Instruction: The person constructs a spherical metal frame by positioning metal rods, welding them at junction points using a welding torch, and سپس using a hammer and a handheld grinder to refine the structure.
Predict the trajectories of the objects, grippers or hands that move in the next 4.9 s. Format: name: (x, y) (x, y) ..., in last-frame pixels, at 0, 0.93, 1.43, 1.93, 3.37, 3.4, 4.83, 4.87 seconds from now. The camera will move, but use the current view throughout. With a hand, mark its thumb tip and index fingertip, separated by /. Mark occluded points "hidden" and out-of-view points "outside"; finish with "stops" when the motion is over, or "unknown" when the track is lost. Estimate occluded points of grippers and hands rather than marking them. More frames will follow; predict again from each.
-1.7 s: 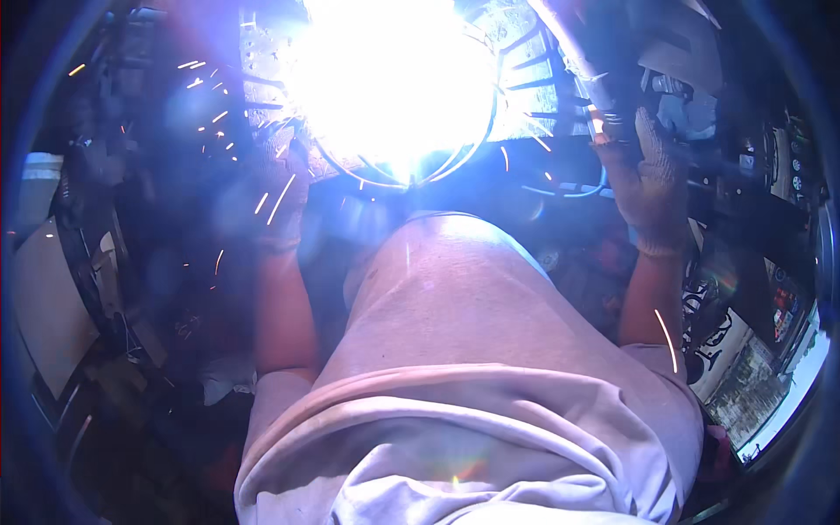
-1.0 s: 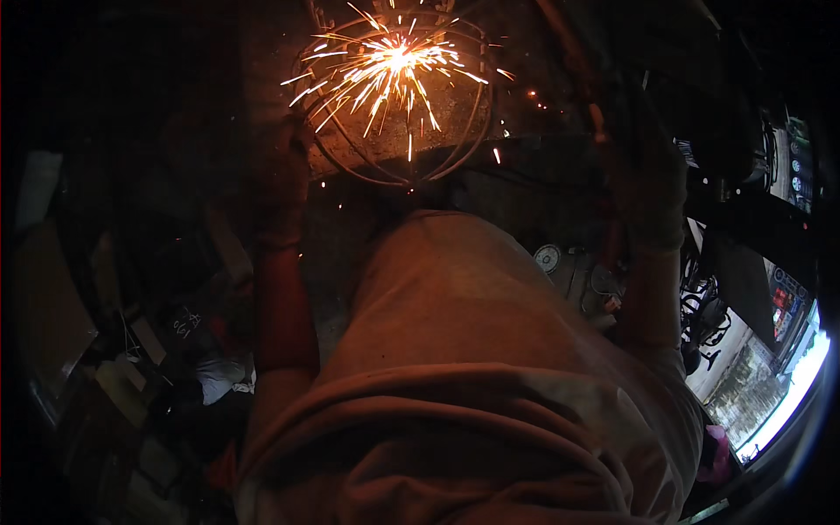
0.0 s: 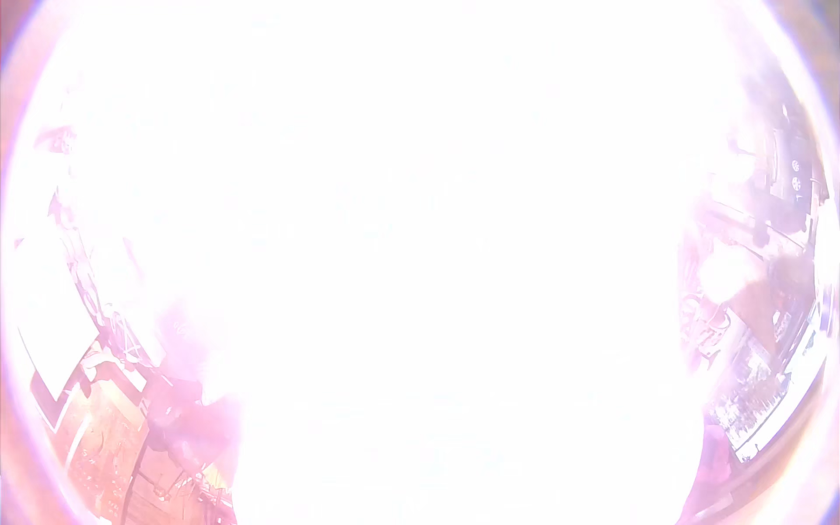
rounded metal wire cage frame: hidden (391, 96) (389, 95) (387, 95) (415, 77) (408, 84) (393, 98) (395, 97)
gray welding electrode holder: hidden (582, 79) (583, 77) (584, 76) hidden hidden (593, 90) (595, 91)
left hand: (291, 144)/(278, 124) (295, 132)/(293, 117) (263, 156)/(261, 134) (301, 130)/(296, 122) (322, 111)/(319, 104) (317, 116)/(314, 109) (303, 136)/(296, 131) (302, 136)/(295, 131)
right hand: (597, 139)/(621, 106) (592, 132)/(611, 81) (589, 135)/(612, 100) (597, 134)/(617, 79) (617, 121)/(636, 83) (611, 126)/(630, 85) (637, 141)/(663, 123) (645, 145)/(670, 128)

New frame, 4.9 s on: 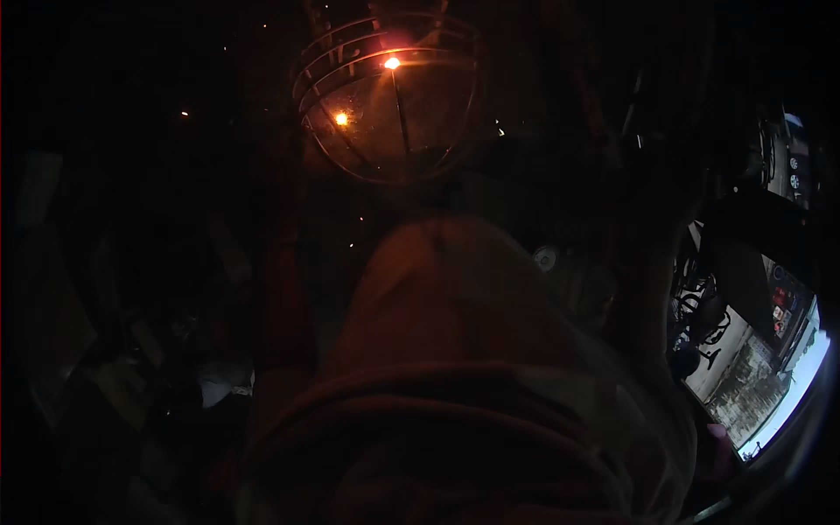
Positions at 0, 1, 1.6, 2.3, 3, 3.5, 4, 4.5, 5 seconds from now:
rounded metal wire cage frame: (387, 94) (359, 80) (385, 92) (385, 103) (389, 93) (381, 95) (385, 97) (395, 95) (394, 97)
gray welding electrode holder: (584, 79) (755, 196) (738, 186) (723, 188) stops
left hand: (295, 135)/(288, 130) (300, 123)/(291, 119) (300, 127)/(292, 123) (300, 133)/(292, 117) (292, 137)/(278, 131) (287, 145)/(277, 134) (298, 138)/(293, 123) (315, 132)/(308, 131) (314, 136)/(311, 128)
right hand: (640, 135)/(664, 116) (736, 186)/(732, 186) (708, 169)/(721, 186) (626, 160)/(630, 147) (486, 108)/(489, 89) (482, 107)/(480, 89) (496, 104)/(499, 89) (516, 100)/(517, 90) (513, 103)/(516, 93)

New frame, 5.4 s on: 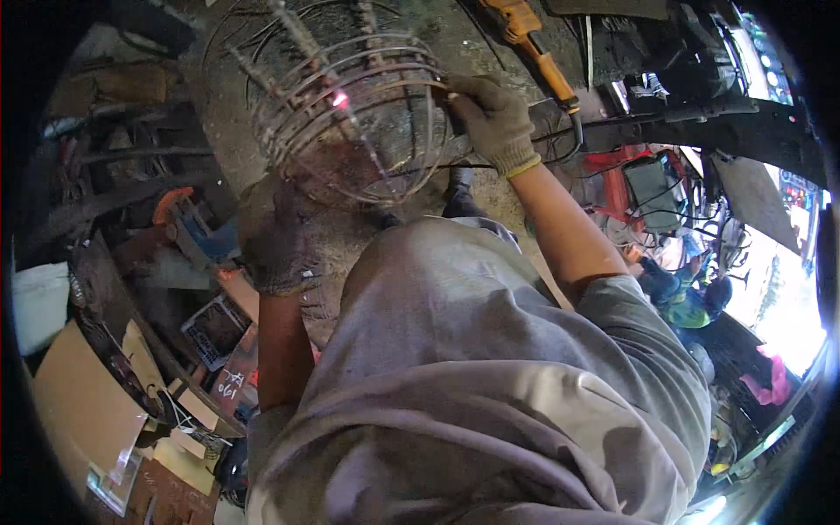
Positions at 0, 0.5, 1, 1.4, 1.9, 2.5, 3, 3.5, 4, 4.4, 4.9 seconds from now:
rounded metal wire cage frame: (357, 113) (353, 123) (357, 110) (358, 114) (357, 113) (376, 95) stops
thin metal rod: (483, 37) (483, 37) (483, 37) (483, 37) (483, 37) (483, 37) (483, 37) (456, 6) (484, 67) (400, 157) (360, 183)
left hand: (285, 192)/(274, 183) (266, 199)/(253, 197) (274, 195)/(259, 191) (281, 192)/(259, 184) (267, 207)/(245, 201) (257, 230)/(233, 224) (523, 152)/(515, 125) (482, 48)/(457, 34) (503, 161)/(477, 140) (424, 320)/(396, 293) (395, 354)/(361, 323)
right hand: (454, 98)/(452, 84) (444, 121)/(434, 93) (453, 126)/(434, 85) (452, 131)/(435, 88) (458, 118)/(444, 90) (527, 80)/(540, 35) (523, 70)/(537, 48) (523, 50)/(530, 33) (522, 44)/(531, 21) (523, 46)/(542, 5) (447, 103)/(439, 77)

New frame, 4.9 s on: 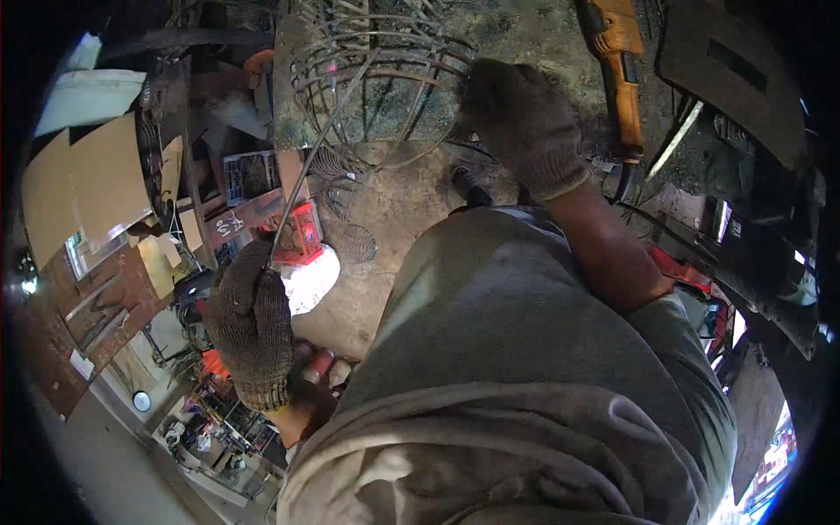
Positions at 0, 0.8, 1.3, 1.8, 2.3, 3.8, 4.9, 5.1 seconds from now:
gray welding electrode holder: (759, 304) (759, 304) (759, 304) (759, 304) (759, 304) (759, 304) (773, 284) (764, 287)
thin metal rod: (319, 144) (330, 144) (334, 144) (339, 137) (337, 142) (342, 135) (334, 117) (335, 124)
left hand: (264, 278)/(260, 244) (273, 266)/(268, 229) (295, 255)/(285, 215) (293, 258)/(286, 221) (290, 255)/(286, 220) (296, 252)/(287, 223) (298, 203)/(286, 168) (300, 205)/(290, 173)
right hand: (469, 105)/(478, 76) (456, 95)/(467, 69) (451, 100)/(467, 67) (465, 103)/(469, 84) (457, 105)/(464, 91) (539, 136)/(537, 122) (727, 264)/(733, 283) (727, 246)/(733, 257)

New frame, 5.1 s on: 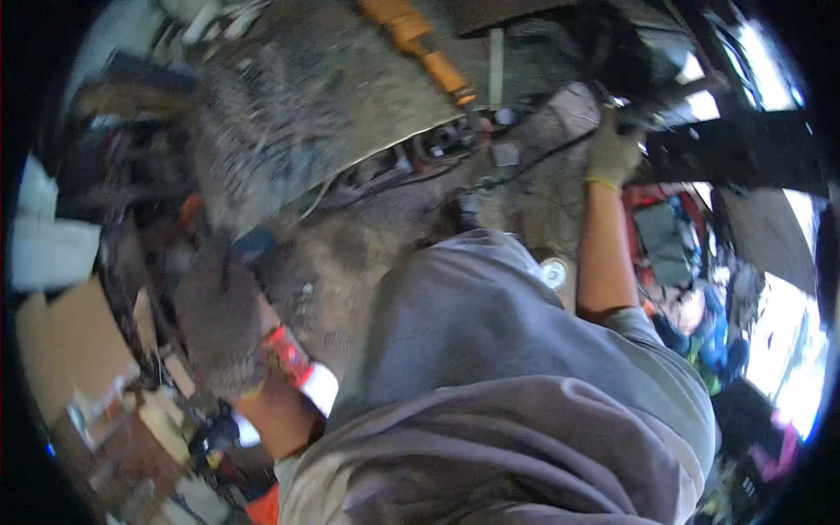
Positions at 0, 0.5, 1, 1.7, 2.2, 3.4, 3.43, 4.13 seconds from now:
gray welding electrode holder: (656, 100) (619, 39) (428, 48) (390, 64) (378, 70) (379, 76) (378, 75) (384, 69)
thin metal rod: (242, 187) (247, 188) (242, 194) (247, 199) (247, 203) (243, 212) (244, 212) (245, 197)
left hand: (236, 255)/(225, 241) (236, 260)/(226, 242) (234, 274)/(222, 251) (236, 285)/(225, 265) (232, 297)/(222, 272) (233, 287)/(224, 267) stops
right hand: (603, 106)/(621, 113) (642, 67)/(661, 77) (469, 96)/(463, 57) (453, 115)/(442, 75) (443, 124)/(429, 76) (442, 128)/(432, 101) (441, 128)/(432, 101) (438, 125)/(429, 89)

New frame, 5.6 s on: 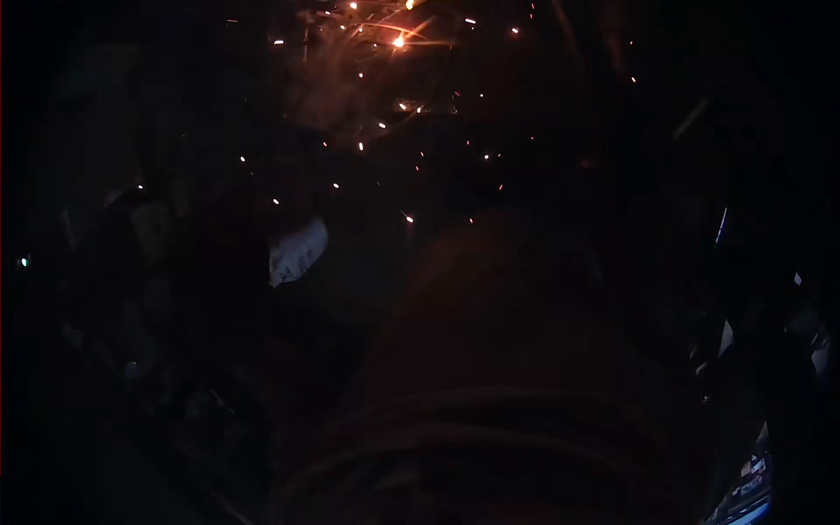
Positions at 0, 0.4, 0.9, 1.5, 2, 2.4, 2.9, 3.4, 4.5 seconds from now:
gray welding electrode holder: hidden (554, 81) (579, 106) (568, 85) (560, 83) (557, 84) (559, 101) (625, 74) (235, 279)
left hand: (243, 213)/(237, 184) (243, 219)/(236, 187) (235, 218)/(228, 189) (237, 214)/(234, 186) (244, 213)/(236, 185) (242, 216)/(233, 183) (241, 218)/(234, 190) (239, 211)/(231, 181) (343, 249)/(340, 204)
right hand: (566, 179)/(591, 139) (570, 170)/(590, 111) (570, 170)/(594, 114) (569, 181)/(586, 133) (567, 175)/(578, 129) (558, 168)/(593, 97) (561, 163)/(568, 126) (584, 169)/(619, 112) (316, 328)/(296, 260)

